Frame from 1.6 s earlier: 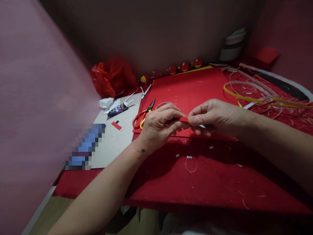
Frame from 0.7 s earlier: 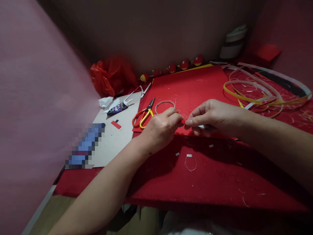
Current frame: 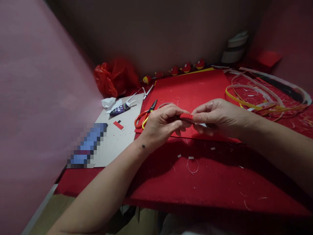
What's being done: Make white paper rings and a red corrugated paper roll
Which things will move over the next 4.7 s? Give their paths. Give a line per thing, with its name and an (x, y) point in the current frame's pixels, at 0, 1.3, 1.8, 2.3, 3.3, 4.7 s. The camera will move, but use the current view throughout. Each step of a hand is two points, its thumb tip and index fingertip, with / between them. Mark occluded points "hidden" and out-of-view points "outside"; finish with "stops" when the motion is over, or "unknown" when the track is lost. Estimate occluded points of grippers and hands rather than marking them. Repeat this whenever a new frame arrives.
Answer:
left hand: (189, 122)/(191, 118) (184, 121)/(184, 121) (189, 121)/(190, 122) (180, 122)/(183, 122) (185, 120)/(187, 121) (188, 122)/(191, 122)

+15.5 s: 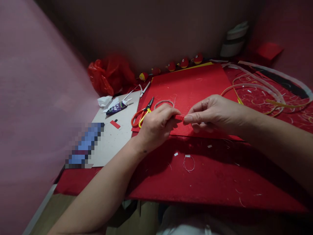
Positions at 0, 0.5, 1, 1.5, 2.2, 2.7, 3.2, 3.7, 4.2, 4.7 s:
red corrugated paper roll: (179, 117) (179, 118) (182, 121) (183, 122) (183, 120) (183, 120) (184, 121) (180, 117) (211, 118) (202, 119)
left hand: (181, 118)/(181, 117) (182, 120)/(183, 119) (185, 122)/(188, 118) (184, 120)/(184, 119) (180, 118)/(178, 118) (181, 118)/(177, 119) (180, 119)/(178, 119) (182, 120)/(182, 116) (196, 129)/(197, 117) (194, 128)/(196, 119)
right hand: (186, 118)/(190, 126) (187, 119)/(185, 125) (185, 122)/(192, 129) (189, 126)/(184, 127) (188, 125)/(188, 122) (190, 126)/(183, 122) (189, 130)/(184, 123) (187, 119)/(185, 121) (223, 118)/(198, 120) unknown

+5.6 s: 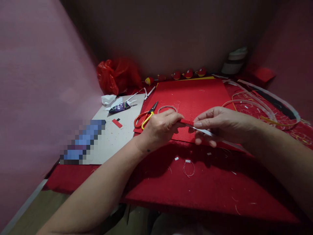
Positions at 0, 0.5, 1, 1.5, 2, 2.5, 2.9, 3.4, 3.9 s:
red corrugated paper roll: (187, 123) (186, 125) (195, 119) (192, 124) (189, 125) (187, 125) (190, 124) (192, 125) (185, 122)
left hand: (182, 123)/(183, 123) (181, 124)/(182, 123) (192, 125)/(195, 119) (188, 125)/(194, 122) (186, 126)/(187, 125) (183, 125)/(184, 125) (189, 124)/(194, 124) (192, 127)/(196, 127) (183, 124)/(185, 124)
right hand: (195, 128)/(199, 135) (190, 129)/(194, 136) (201, 125)/(193, 130) (199, 127)/(194, 131) (196, 128)/(200, 135) (194, 130)/(202, 137) (196, 129)/(194, 135) (197, 129)/(192, 136) (192, 125)/(195, 134)

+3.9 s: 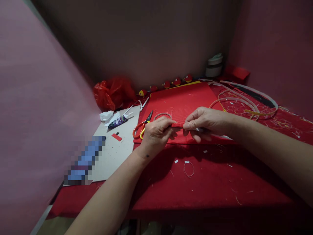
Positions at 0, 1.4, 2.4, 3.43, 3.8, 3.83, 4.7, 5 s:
left hand: (176, 128)/(178, 128) (174, 128)/(174, 129) (178, 127)/(179, 129) (181, 128)/(184, 129) (177, 127)/(178, 126) (176, 127)/(178, 126) (183, 128)/(183, 129) (181, 128)/(181, 130)

